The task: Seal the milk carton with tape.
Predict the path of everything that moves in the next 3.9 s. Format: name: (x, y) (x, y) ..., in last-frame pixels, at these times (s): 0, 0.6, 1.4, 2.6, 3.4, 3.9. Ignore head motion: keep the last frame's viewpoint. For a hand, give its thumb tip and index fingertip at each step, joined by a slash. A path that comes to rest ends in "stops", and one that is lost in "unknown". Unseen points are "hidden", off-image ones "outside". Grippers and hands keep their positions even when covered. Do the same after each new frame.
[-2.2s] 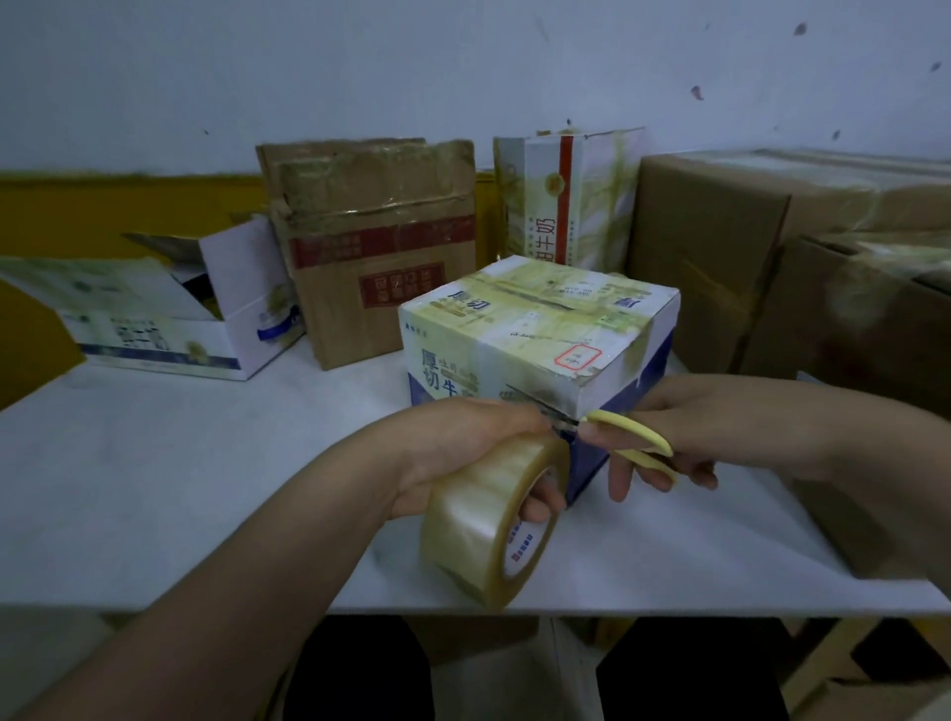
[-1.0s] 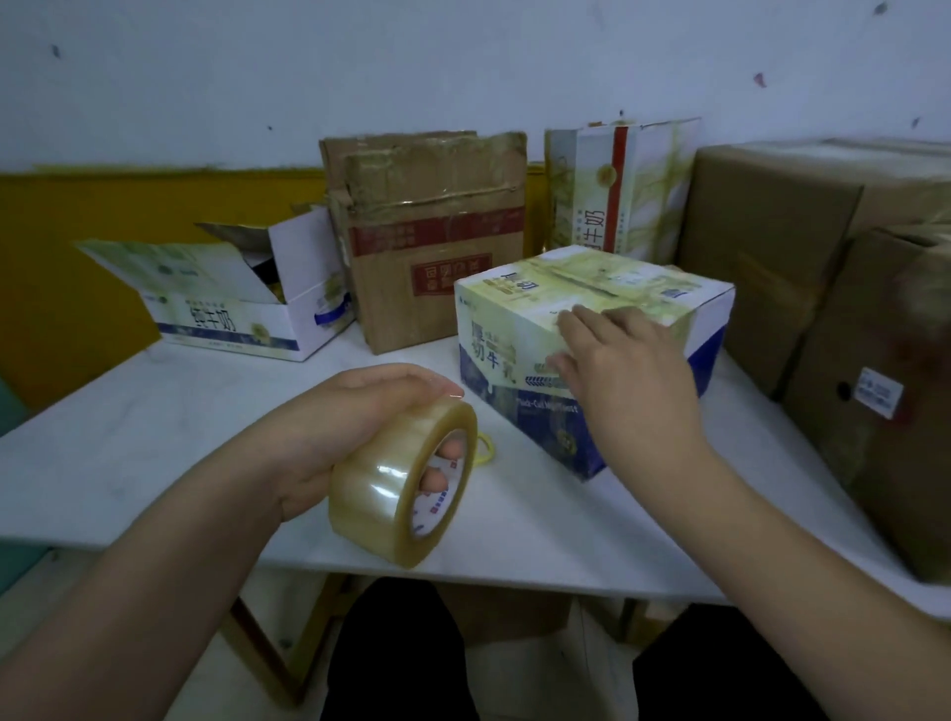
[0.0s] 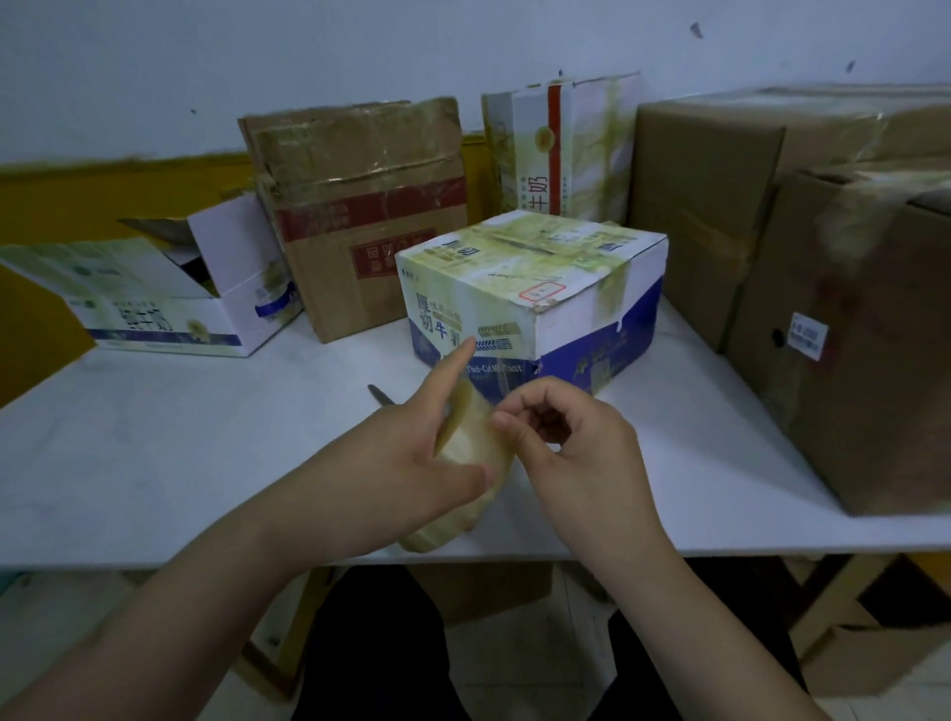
roll of clear packing tape: (453, 468) (436, 427) (417, 365) (464, 367) (396, 337) (388, 318)
yellow-handled scissors: (386, 400) (386, 400) (386, 400) (386, 400) (386, 400) (447, 440)
left hand: (503, 467)/(479, 322) (510, 460)/(475, 312) (521, 326)/(509, 243) (524, 355)/(462, 249) (484, 324)/(474, 238) (481, 321)/(476, 232)
right hand: (492, 416)/(494, 415) (568, 399)/(565, 404) (575, 319)/(574, 324) (525, 322)/(527, 260) (468, 390)/(484, 358) (491, 448)/(511, 451)

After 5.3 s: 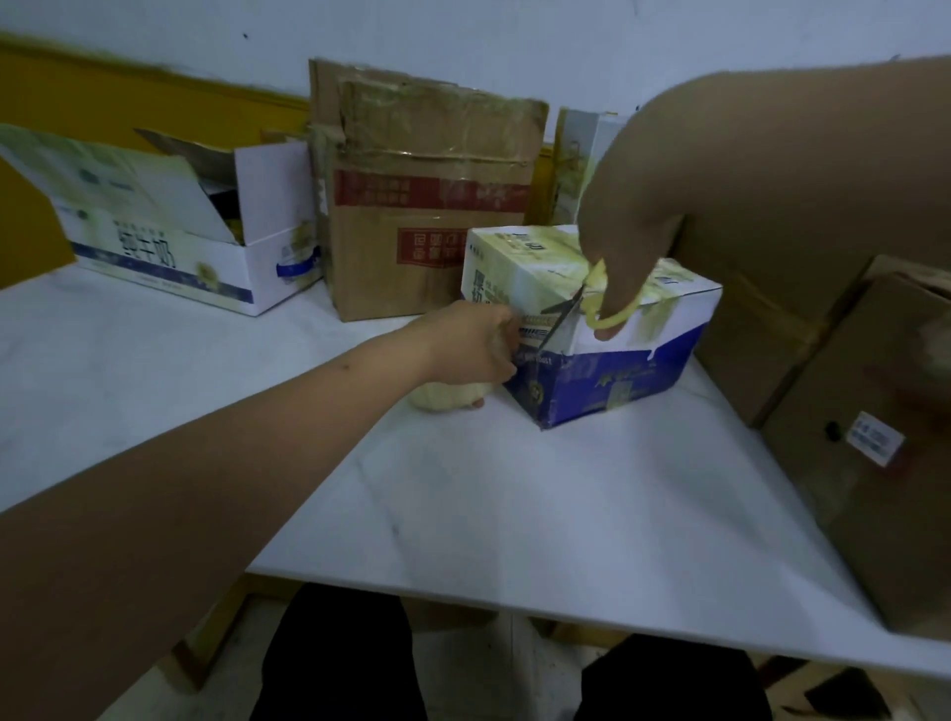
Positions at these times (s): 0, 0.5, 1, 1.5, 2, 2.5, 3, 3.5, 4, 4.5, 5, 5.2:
roll of clear packing tape: (450, 379) (413, 292) (305, 318) (305, 335) (267, 350) outside outside (85, 643) (90, 675) stops
yellow-handled scissors: hidden hidden (450, 393) (439, 420) stops
blue and white milk carton: (591, 320) (591, 320) (591, 320) (591, 320) (591, 320) (591, 320) (591, 320) (591, 320) (591, 320) (591, 320) (587, 314) (611, 330)
left hand: (514, 365)/(517, 345) (490, 327)/(493, 318) (390, 336)/(396, 306) (386, 337)/(390, 316) (351, 305)/(344, 295) (79, 457)/(43, 364) (142, 498)/(65, 457) (144, 456)/(46, 419) (238, 359)/(235, 356) (507, 314)/(509, 273) (553, 277)/(487, 246) (532, 274)/(519, 252)

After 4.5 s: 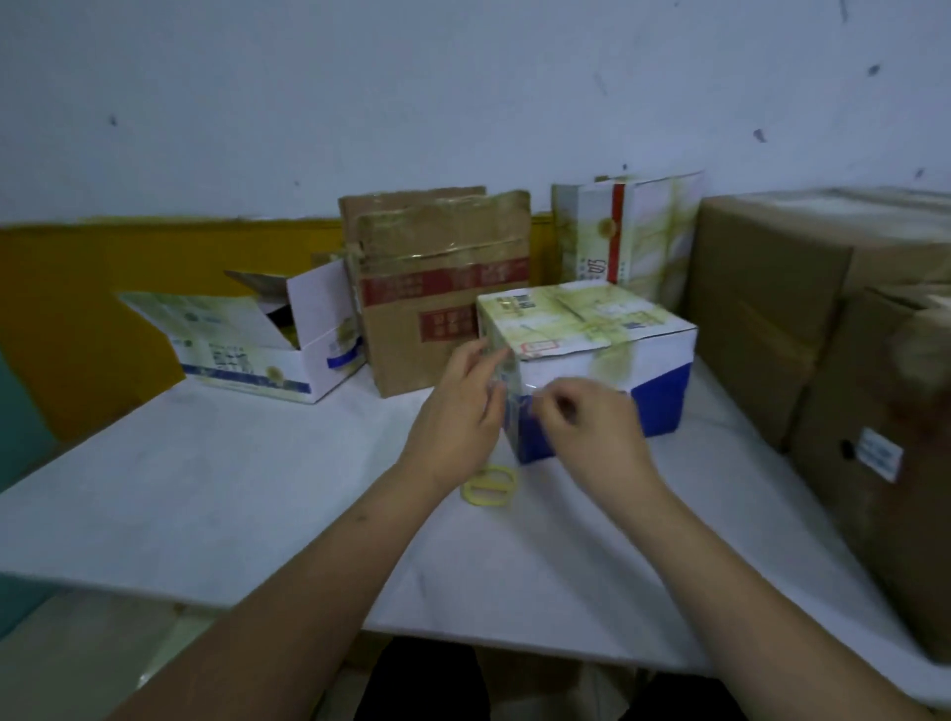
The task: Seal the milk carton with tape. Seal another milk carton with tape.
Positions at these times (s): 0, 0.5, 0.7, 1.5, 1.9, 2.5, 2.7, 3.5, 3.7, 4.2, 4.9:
blue and white milk carton: (587, 361) (587, 362) (612, 373) (645, 391) (645, 391) (645, 391) (645, 391) (645, 391) (645, 391) (645, 391) (648, 301)
white milk carton with red stripe: (627, 238) (627, 238) (627, 238) (627, 238) (625, 251) (662, 146) (679, 71) (440, 317) (364, 396) (303, 449) (303, 449)
left hand: (503, 377)/(503, 341) (544, 338)/(488, 318) (528, 337)/(517, 319) (597, 254)/(573, 221) (619, 160)/(618, 221) (613, 93)/(639, 121) (563, 26)/(583, 49) (142, 227)/(204, 228) (12, 397)/(84, 399) (364, 353)/(352, 264) (589, 307)/(600, 280)
right hand: (541, 396)/(538, 417) (670, 323)/(660, 317) (705, 337)/(694, 336) (680, 248)/(701, 227) (654, 157)/(687, 185) (687, 121)/(683, 121) outside/(712, 59) (450, 385)/(433, 323) (360, 509)/(347, 471) (570, 403)/(596, 348) (648, 310)/(660, 264)

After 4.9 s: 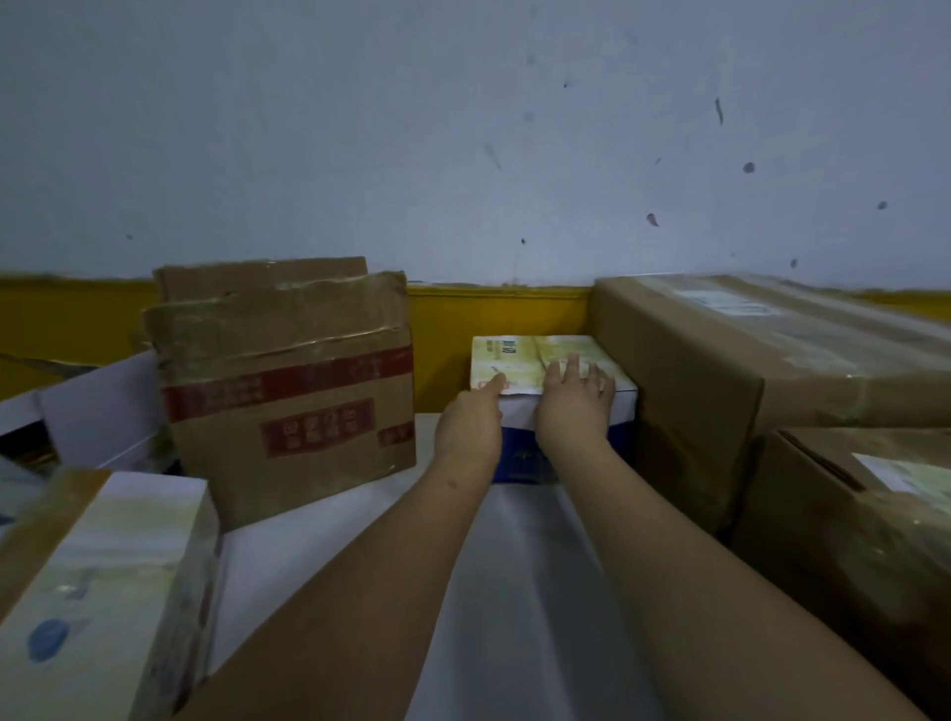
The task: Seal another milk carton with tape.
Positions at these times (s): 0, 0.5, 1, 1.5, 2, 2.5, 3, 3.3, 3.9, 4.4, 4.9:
blue and white milk carton: (547, 404) (538, 427) stops
white milk carton with red stripe: (104, 595) (104, 595) (104, 679) (166, 667) (406, 547) (552, 586) (568, 593) (554, 623) (504, 565) (500, 580) (506, 620)
left hand: (482, 407)/(496, 373) (450, 397)/(460, 330) outside outside (37, 527)/(32, 573) (399, 572)/(399, 577) (335, 687)/(418, 673) (404, 651)/(420, 632) (403, 581)/(327, 508) (405, 573)/(402, 567) (322, 547)/(334, 558)
right hand: (549, 410)/(560, 356) (506, 406)/(530, 351) outside/(72, 514) (47, 543)/(76, 541) (418, 323)/(413, 290) (431, 468)/(466, 478) (475, 482)/(515, 528) (518, 591)/(586, 648) (429, 588)/(478, 573) (366, 500)/(352, 467) (418, 610)/(421, 606)

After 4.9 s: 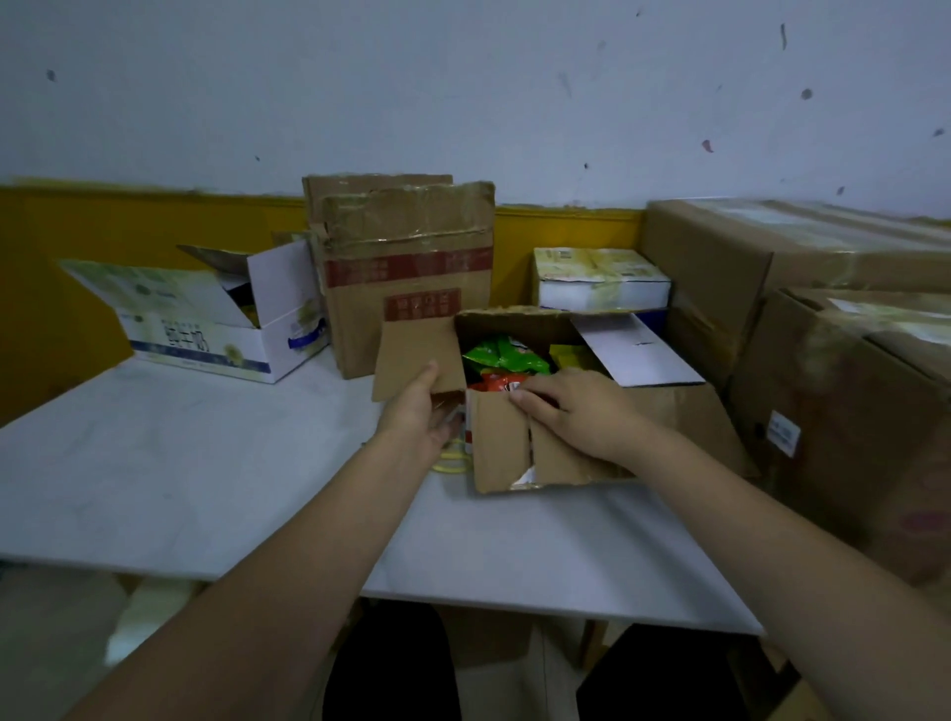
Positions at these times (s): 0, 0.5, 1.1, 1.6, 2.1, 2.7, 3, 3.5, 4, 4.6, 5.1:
roll of clear packing tape: (152, 624) (152, 624) (90, 693) outside (284, 605) (653, 503) (574, 496) (567, 485) (571, 479) (580, 488) (587, 493)
white milk carton with red stripe: (572, 398) (413, 406) (413, 406) (413, 406) (413, 406) (589, 378) (587, 370) (592, 373) stops
left hand: (446, 362)/(450, 374) (94, 448)/(97, 447) (175, 576)/(196, 580) (172, 530)/(188, 550) (363, 460)/(366, 454) (528, 343)/(518, 283) (536, 316)/(502, 273) (535, 322)/(541, 310) (535, 335)/(541, 320) (504, 347)/(501, 349) (493, 352)/(510, 341)
right hand: (516, 388)/(512, 400) (295, 406)/(289, 400) (239, 488)/(213, 498) (182, 487)/(182, 585) (366, 390)/(338, 406) (676, 322)/(647, 333) (593, 353)/(571, 367) (575, 355)/(552, 368) (590, 353)/(567, 368) (590, 356)/(567, 369) (600, 356)/(575, 370)

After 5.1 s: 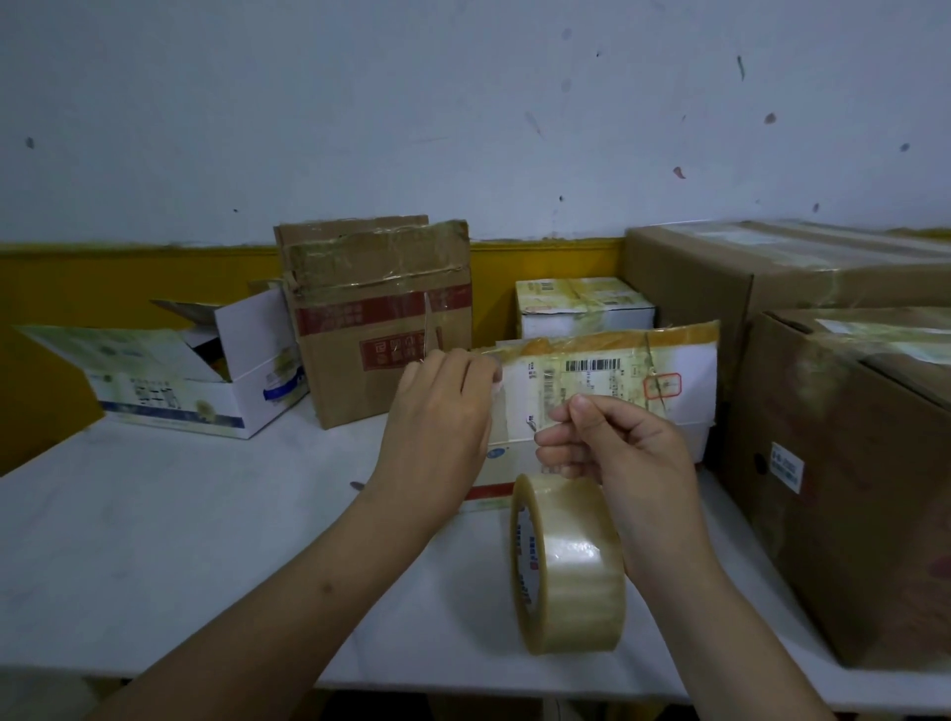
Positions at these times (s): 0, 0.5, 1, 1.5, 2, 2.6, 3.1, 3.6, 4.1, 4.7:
roll of clear packing tape: (566, 565) (567, 572) (564, 578) (564, 583) (566, 588) (605, 681) (569, 569) (559, 559) (565, 556) (533, 548)
white milk carton with red stripe: (582, 413) (578, 417) (575, 421) (576, 418) (583, 425) (574, 443) (572, 431) (568, 430) (574, 430) (576, 437)
left hand: (466, 397)/(484, 384) (475, 377)/(469, 376) (485, 384)/(481, 383) (493, 374)/(500, 328) (506, 378)/(511, 369) (523, 512)/(518, 501) (514, 505)/(474, 412) (502, 496)/(474, 409) (494, 500)/(481, 410) (502, 441)/(505, 441)
right hand: (578, 398)/(552, 414) (572, 405)/(548, 421) (565, 410)/(543, 427) (566, 413)/(541, 433) (567, 418)/(543, 435) (589, 455)/(566, 474) (509, 415)/(501, 432) (503, 403)/(490, 422) (502, 418)/(509, 437) (513, 418)/(528, 402)

